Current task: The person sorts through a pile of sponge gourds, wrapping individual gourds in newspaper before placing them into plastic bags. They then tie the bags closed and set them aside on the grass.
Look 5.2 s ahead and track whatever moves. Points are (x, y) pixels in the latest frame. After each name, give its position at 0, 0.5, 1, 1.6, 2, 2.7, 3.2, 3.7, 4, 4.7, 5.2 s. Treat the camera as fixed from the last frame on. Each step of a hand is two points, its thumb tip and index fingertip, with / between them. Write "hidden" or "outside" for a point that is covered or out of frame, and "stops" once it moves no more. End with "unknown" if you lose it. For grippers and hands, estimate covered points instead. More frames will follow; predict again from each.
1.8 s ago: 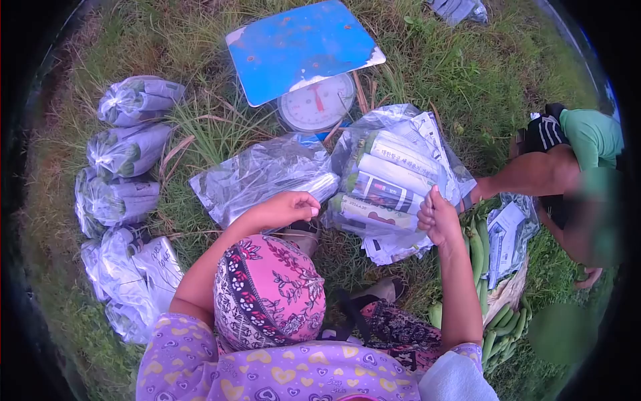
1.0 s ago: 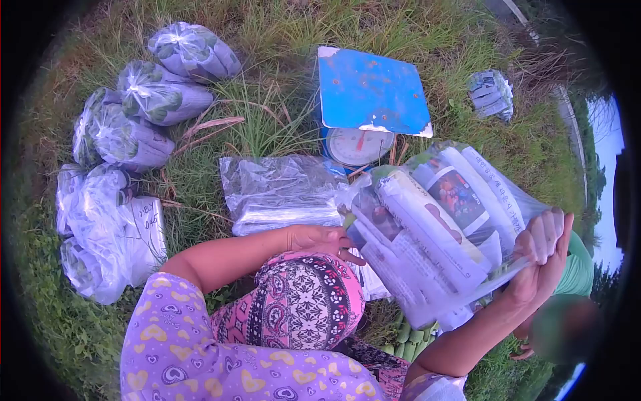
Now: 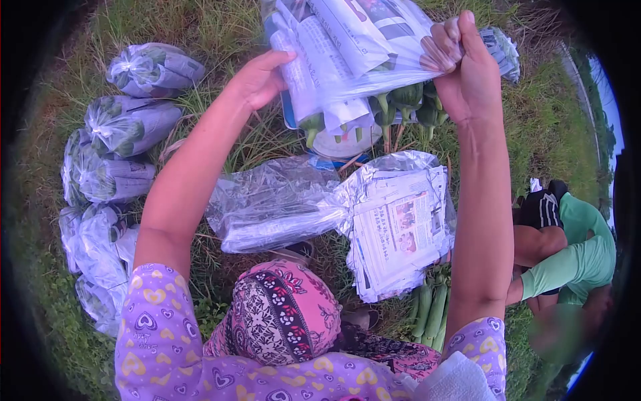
clear plastic bag of wrapped gourds: (356, 58) (343, 66) (381, 76) stops
empty clear plastic bag: (280, 219) (280, 219) (280, 219) (280, 219) (299, 220) (443, 309) (512, 329) stops
left hand: (295, 53)/(303, 47) (294, 59)/(293, 57) (270, 79)/(256, 60) (289, 249)/(295, 226) (289, 219)/(298, 205) (440, 326)/(464, 311) (426, 383)/(449, 371) (407, 389)/(434, 375) (400, 391)/(429, 376) (373, 269)/(379, 253) (379, 217)/(382, 197)
right hand: (464, 11)/(455, 37) (444, 29)/(425, 32) (477, 171)/(454, 156) (427, 376)/(432, 364) outside outside outside/(354, 396) (338, 398)/(343, 392) outside/(352, 399) (394, 349)/(383, 348) (391, 356)/(381, 357)

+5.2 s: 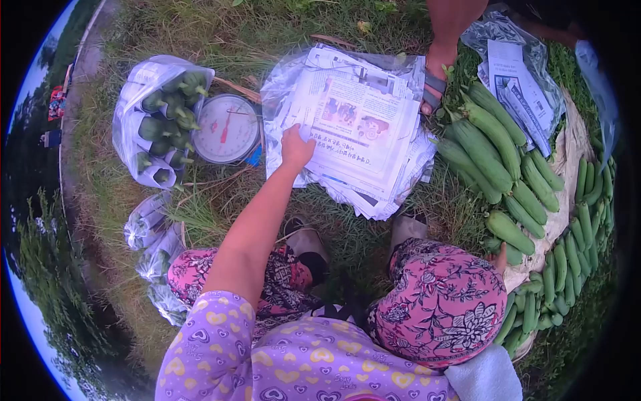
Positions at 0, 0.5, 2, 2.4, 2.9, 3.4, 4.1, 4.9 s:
stack of newspaper sheets: (353, 128) (352, 127) (342, 105) (340, 96) (293, 24) (305, 68) stops
green sponge gourd: (504, 251) (506, 257) (523, 201) (523, 199) (523, 196) (409, 141) (357, 152) (372, 156)
left hand: (312, 140)/(298, 125) (319, 137)/(298, 128) (311, 109)/(298, 106) (302, 104)/(304, 98) (263, 52)/(262, 49) (282, 108)/(264, 86) (326, 175)/(337, 166) (337, 185)/(340, 177)
right hand: (505, 247)/(499, 253) (517, 266)/(511, 265) (529, 216)/(519, 196) (526, 212)/(519, 194) (527, 210)/(519, 191) (413, 163)/(410, 144) (378, 176)/(371, 154) (387, 199)/(390, 198)

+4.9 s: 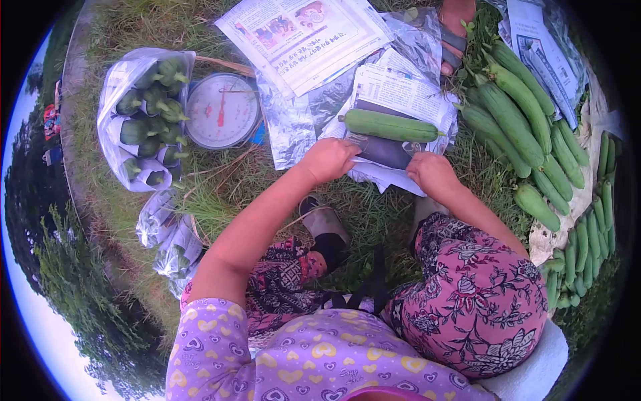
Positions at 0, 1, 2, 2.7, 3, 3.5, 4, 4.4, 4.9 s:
clear plastic bag of wrapped gourds: (145, 115) (145, 115) (145, 115) (145, 115) (145, 115) (145, 115) (141, 119) (139, 128) (137, 130)
green sponge gourd: (391, 126) (380, 123) (392, 124) (358, 112) (230, 80) (115, 150) (128, 148) (109, 149) (111, 160)
newspaper sheet with dark picture: (389, 135) (379, 136) (398, 124) (348, 119) (209, 97) (108, 162) (121, 161) (103, 160) (105, 170)
left hand: (353, 162)/(357, 152) (355, 162)/(353, 158) (360, 110)/(355, 102) (339, 93)/(348, 83) (131, 86)/(159, 50) (98, 169)/(87, 169) (99, 160)/(98, 152) (94, 162)/(88, 159) (98, 171)/(92, 168)
right hand: (411, 175)/(414, 174) (397, 139)/(402, 121) (393, 139)/(389, 132) (358, 121)/(356, 94) (225, 117)/(237, 10) (126, 221)/(126, 158) (155, 185)/(142, 151) (122, 177)/(124, 152) (127, 191)/(114, 158)

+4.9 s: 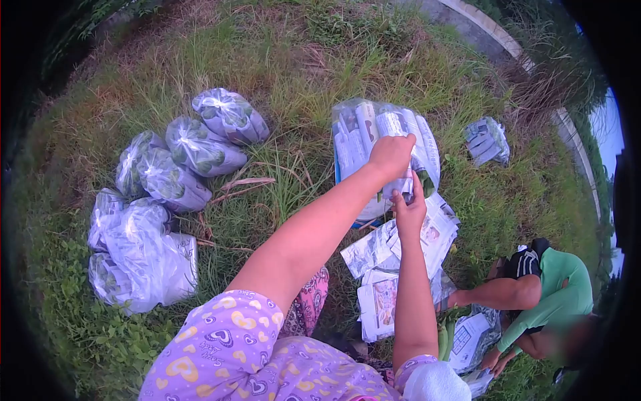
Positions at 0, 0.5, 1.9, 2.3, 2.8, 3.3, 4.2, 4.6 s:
clear plastic bag of wrapped gourds: (383, 150) (384, 150) (394, 151) (394, 156) (395, 161) (388, 159) (385, 151) (379, 159)
green sponge gourd: (397, 155) (394, 132) hidden hidden hidden hidden hidden hidden
newspaper sheet with dark picture: (397, 155) (394, 132) hidden hidden hidden hidden hidden hidden
white towel: (437, 384) (437, 384) (437, 384) (437, 384) outside outside outside outside
left hand: (405, 155)/(406, 145) (413, 155)/(413, 148) (416, 164)/(420, 151) (419, 166)/(422, 150) (426, 165)/(428, 148) (416, 175)/(418, 156) (412, 164)/(411, 159) (423, 175)/(422, 172)
right hand: (392, 192)/(409, 174) (401, 162)/(404, 158) (407, 256)/(405, 254) (382, 252)/(383, 245) (412, 382)/(421, 378) unknown

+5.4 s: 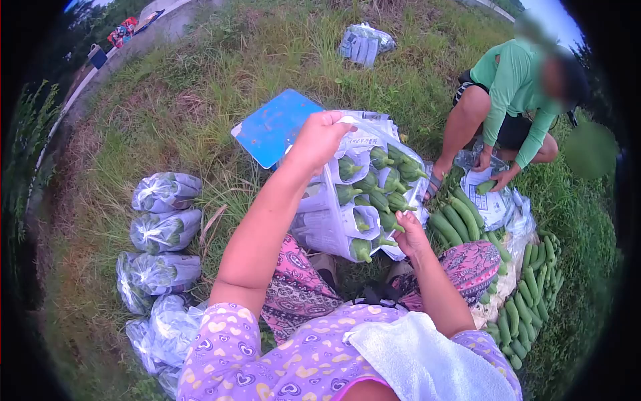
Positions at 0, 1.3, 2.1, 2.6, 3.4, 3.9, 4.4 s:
clear plastic bag of wrapped gourds: (359, 190) (370, 236) (385, 237) (378, 237) stops
left hand: (348, 125)/(354, 130) (353, 217)/(353, 220) (369, 222)/(368, 224) (362, 237)/(359, 230) (332, 216)/(347, 223) (343, 224)/(353, 231) (345, 223)/(361, 226)
right hand: (397, 214)/(393, 207) (391, 232)/(388, 226) (401, 236)/(400, 232) (397, 227)/(406, 213) (399, 232)/(405, 215) (425, 228)/(406, 227) (402, 234)/(387, 233)

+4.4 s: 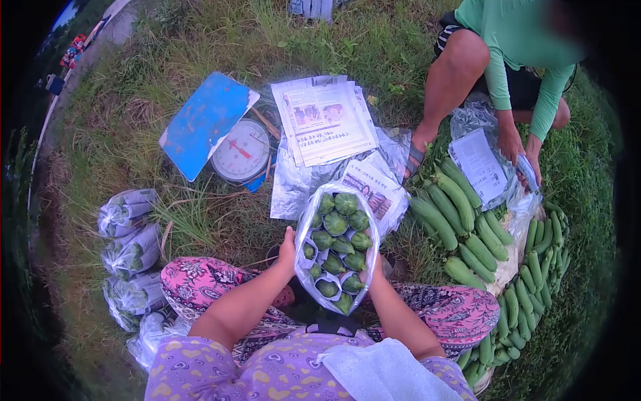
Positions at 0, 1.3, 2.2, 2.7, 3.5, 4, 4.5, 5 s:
clear plastic bag of wrapped gourds: (337, 247) (334, 246) (332, 257) (331, 259) (331, 251) (325, 265) (327, 259) (323, 258)
left hand: (294, 228)/(316, 228) (294, 214)/(307, 219) (299, 235)/(295, 223) (279, 241)/(281, 241) (260, 222)/(266, 207) (297, 224)/(307, 229) (288, 223)/(301, 231) (274, 215)/(284, 222)
right hand: (369, 235)/(351, 233) (364, 228)/(364, 224) (382, 235)/(382, 231) (387, 242)/(385, 237) (390, 248)/(387, 244) (327, 245)/(339, 246) (333, 217)/(344, 217) (336, 218)/(340, 211)

